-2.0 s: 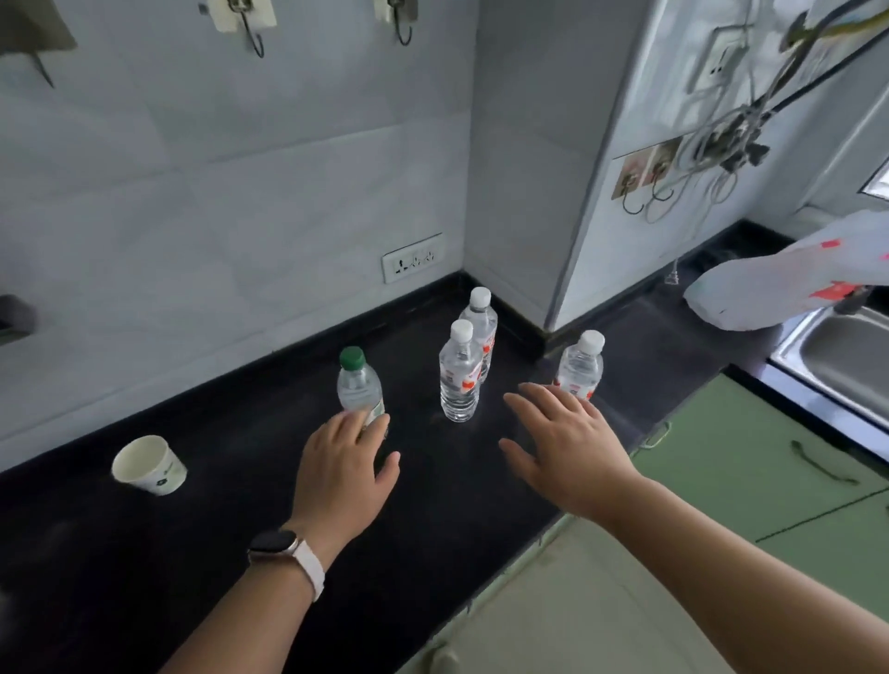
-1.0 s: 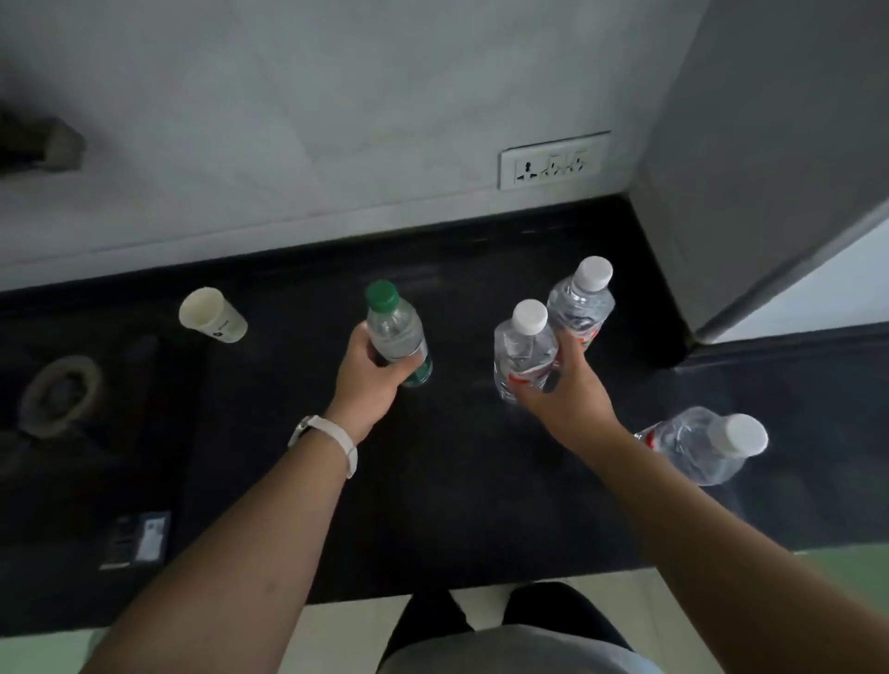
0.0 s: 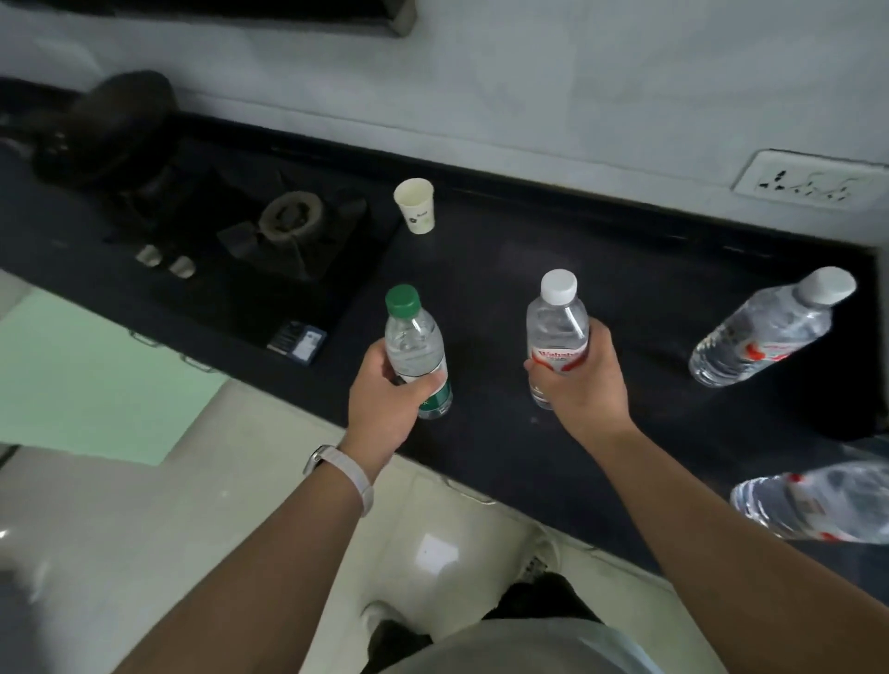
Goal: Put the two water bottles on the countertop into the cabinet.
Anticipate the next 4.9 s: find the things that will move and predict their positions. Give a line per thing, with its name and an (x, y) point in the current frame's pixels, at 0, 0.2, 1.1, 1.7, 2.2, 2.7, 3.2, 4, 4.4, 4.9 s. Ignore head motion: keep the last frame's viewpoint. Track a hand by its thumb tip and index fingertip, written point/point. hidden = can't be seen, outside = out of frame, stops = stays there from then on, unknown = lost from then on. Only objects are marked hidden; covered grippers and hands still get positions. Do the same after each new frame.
green-capped water bottle: (417, 353) (310, 391) outside outside outside outside outside outside outside outside
white-capped water bottle with red label: (557, 338) (447, 364) outside outside outside outside outside outside outside outside
left hand: (444, 375)/(412, 341) (344, 408)/(311, 379) outside outside outside outside outside outside outside outside
right hand: (527, 365)/(567, 324) (427, 391)/(461, 346) outside outside outside outside outside outside outside outside

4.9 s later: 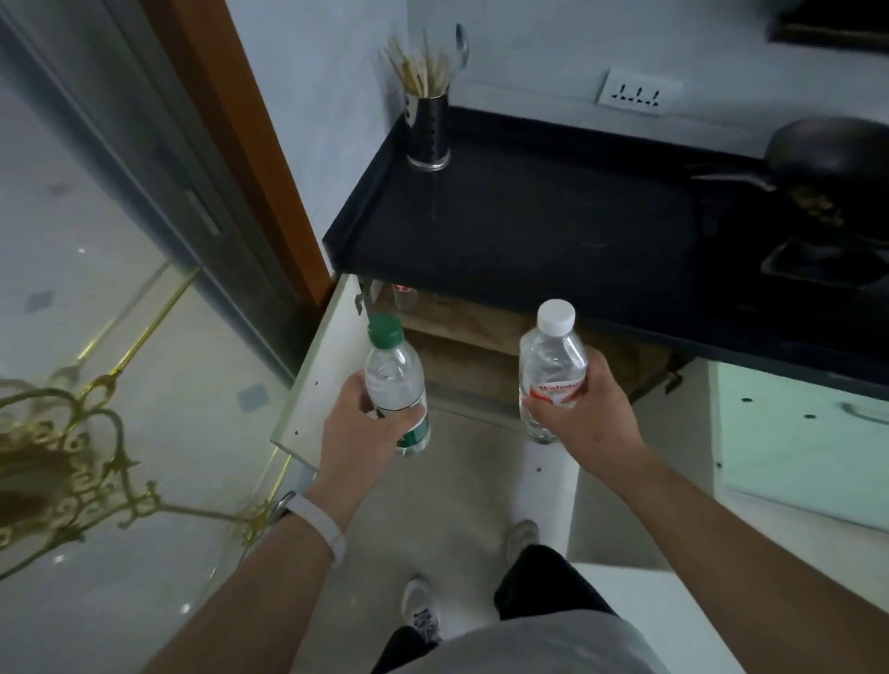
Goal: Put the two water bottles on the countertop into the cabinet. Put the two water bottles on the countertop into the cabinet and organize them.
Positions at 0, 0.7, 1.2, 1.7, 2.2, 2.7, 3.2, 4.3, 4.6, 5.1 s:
green-capped water bottle: (397, 385) (449, 361) (460, 365) (457, 317) (460, 296) (460, 299) stops
white-capped water bottle with red label: (551, 371) (531, 359) (519, 369) (514, 339) (508, 318) (504, 321) (506, 318) (506, 318) hidden hidden
left hand: (421, 409)/(393, 383) (459, 380)/(445, 360) (468, 378)/(458, 361) (466, 322)/(454, 306) (469, 302)/(456, 286) (464, 322)/(453, 303) (453, 374)/(450, 354) (506, 379)/(507, 348) (700, 400)/(702, 355) outside
right hand: (520, 402)/(561, 354) (515, 384)/(535, 365) (507, 373)/(526, 355) (504, 334)/(522, 315) (497, 309)/(514, 288) (499, 320)/(510, 305) (492, 370)/(498, 356) (593, 385)/(608, 339) (809, 434)/(805, 382) outside

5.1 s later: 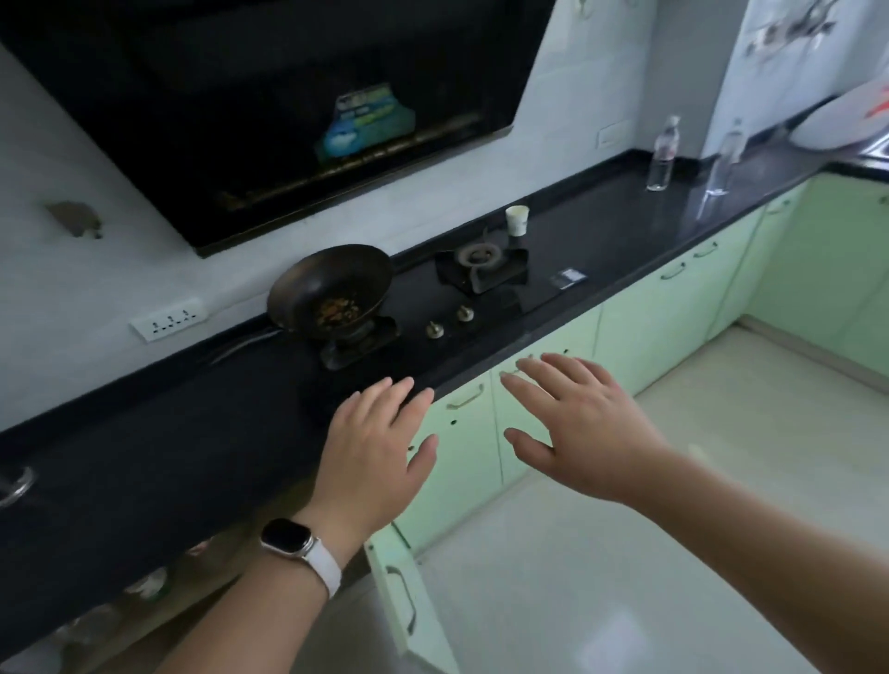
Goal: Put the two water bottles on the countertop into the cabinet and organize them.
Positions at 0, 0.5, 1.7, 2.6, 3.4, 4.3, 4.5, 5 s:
left hand: (428, 436)/(420, 397) (650, 359)/(644, 326) (681, 207)/(686, 194) (777, 146)/(769, 139) (680, 166)/(673, 159) (678, 150)/(659, 148) (680, 149)/(659, 151) (695, 153)/(677, 153)
right hand: (513, 432)/(515, 390) (753, 386)/(759, 344) (742, 208)/(762, 193) (847, 144)/(848, 137) (753, 142)/(760, 137) (725, 155)/(728, 141) (725, 156)/(724, 142) (727, 151)/(713, 146)

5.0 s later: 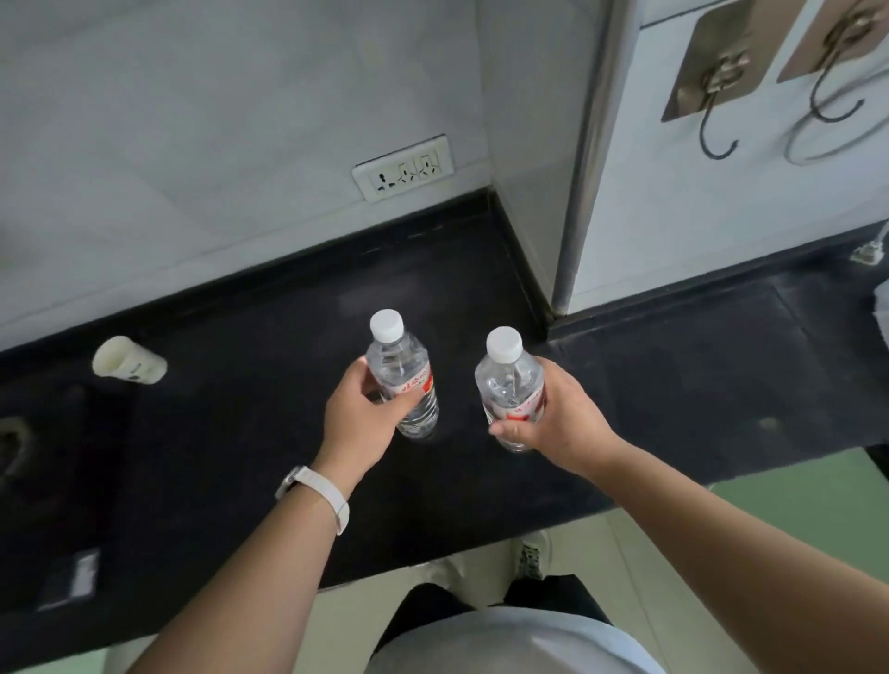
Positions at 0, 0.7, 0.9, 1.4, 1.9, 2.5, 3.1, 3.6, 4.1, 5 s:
white-capped water bottle with red label: (403, 375) (298, 496) (222, 653) outside outside outside outside outside outside outside
white-capped water bottle with red label: (510, 389) (469, 419) (408, 521) outside outside outside outside outside outside outside
left hand: (424, 388)/(397, 361) (327, 519)/(286, 486) outside/(199, 655) outside outside outside outside unknown
right hand: (485, 431)/(508, 363) (439, 444)/(465, 401) (369, 571)/(396, 506) outside outside outside outside outside outside outside

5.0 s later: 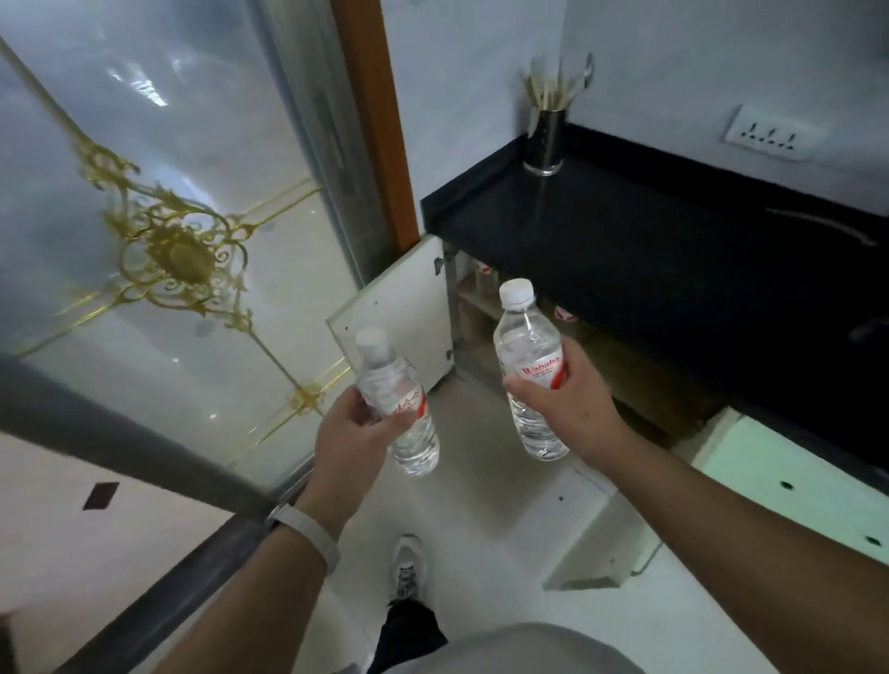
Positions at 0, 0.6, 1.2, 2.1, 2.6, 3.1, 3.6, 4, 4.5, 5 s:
white-capped water bottle with red label: (397, 403) (398, 281) (490, 284) (528, 351) (547, 370) (601, 350) (628, 345) (632, 344) (659, 345) (679, 346)
white-capped water bottle with red label: (531, 370) (501, 294) (568, 313) (579, 380) (596, 399) (641, 381) (660, 369) (667, 369) (695, 369) (708, 368)
left hand: (413, 419)/(399, 389) (411, 300)/(409, 281) (492, 306)/(492, 289) (527, 370)/(533, 355) (548, 383)/(553, 366) (601, 361)/(611, 342) (627, 356)/(638, 337) (623, 370)/(629, 344) (649, 370)/(655, 349) (667, 369)/(674, 346)
right hand: (503, 379)/(526, 344) (485, 299)/(515, 287) (550, 316)/(577, 314) (566, 376)/(589, 380) (585, 396)/(606, 395) (627, 375)/(655, 376) (648, 363)/(675, 364) (636, 376)/(669, 376) (662, 377)/(690, 378) (673, 374)/(707, 377)

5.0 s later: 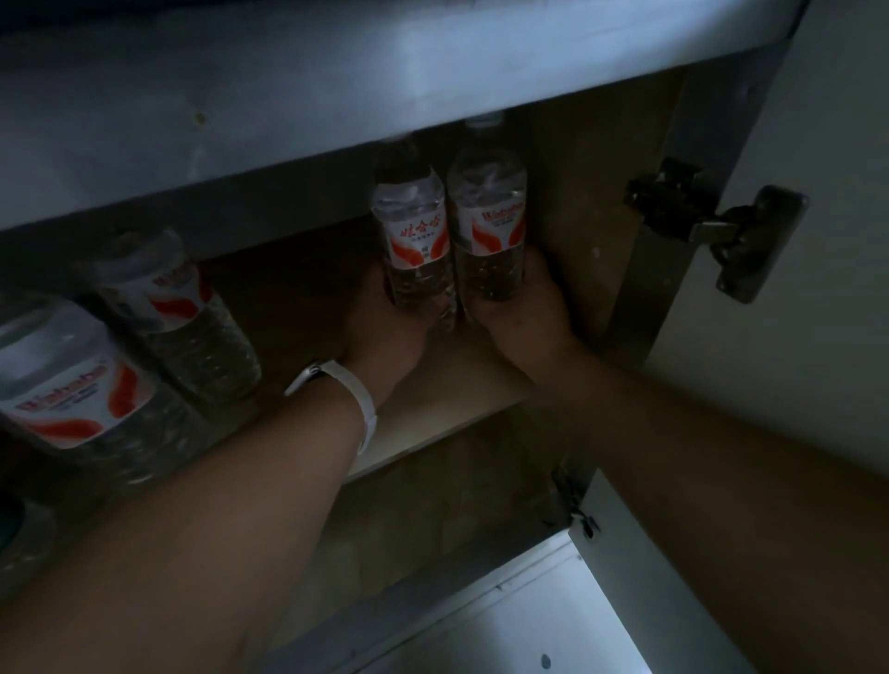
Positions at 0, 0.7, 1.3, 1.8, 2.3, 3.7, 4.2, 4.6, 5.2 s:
green-capped water bottle: (17, 535) (17, 535) (17, 535) (17, 535) (17, 535) (17, 535) (17, 535) (17, 535) outside
white-capped water bottle with red label: (76, 396) (76, 396) (64, 391) (77, 369) (96, 365) (221, 287) (208, 305) stops
white-capped water bottle with red label: (174, 313) (174, 313) (174, 313) (163, 302) (234, 305) (336, 262) (329, 272) stops
left hand: (446, 289)/(405, 253) (372, 405)/(350, 334) (181, 432)/(23, 402) (181, 414)/(37, 389) (187, 404)/(74, 372) (277, 329)/(210, 292) (191, 426)/(144, 382) outside outside
right hand: (462, 290)/(499, 244) (451, 341)/(476, 283) (235, 402)/(260, 310) (145, 372)/(152, 333) (226, 374)/(256, 300) (315, 343)/(349, 276) (300, 362)/(335, 277) (84, 446)/(114, 351) (10, 438)/(70, 363)

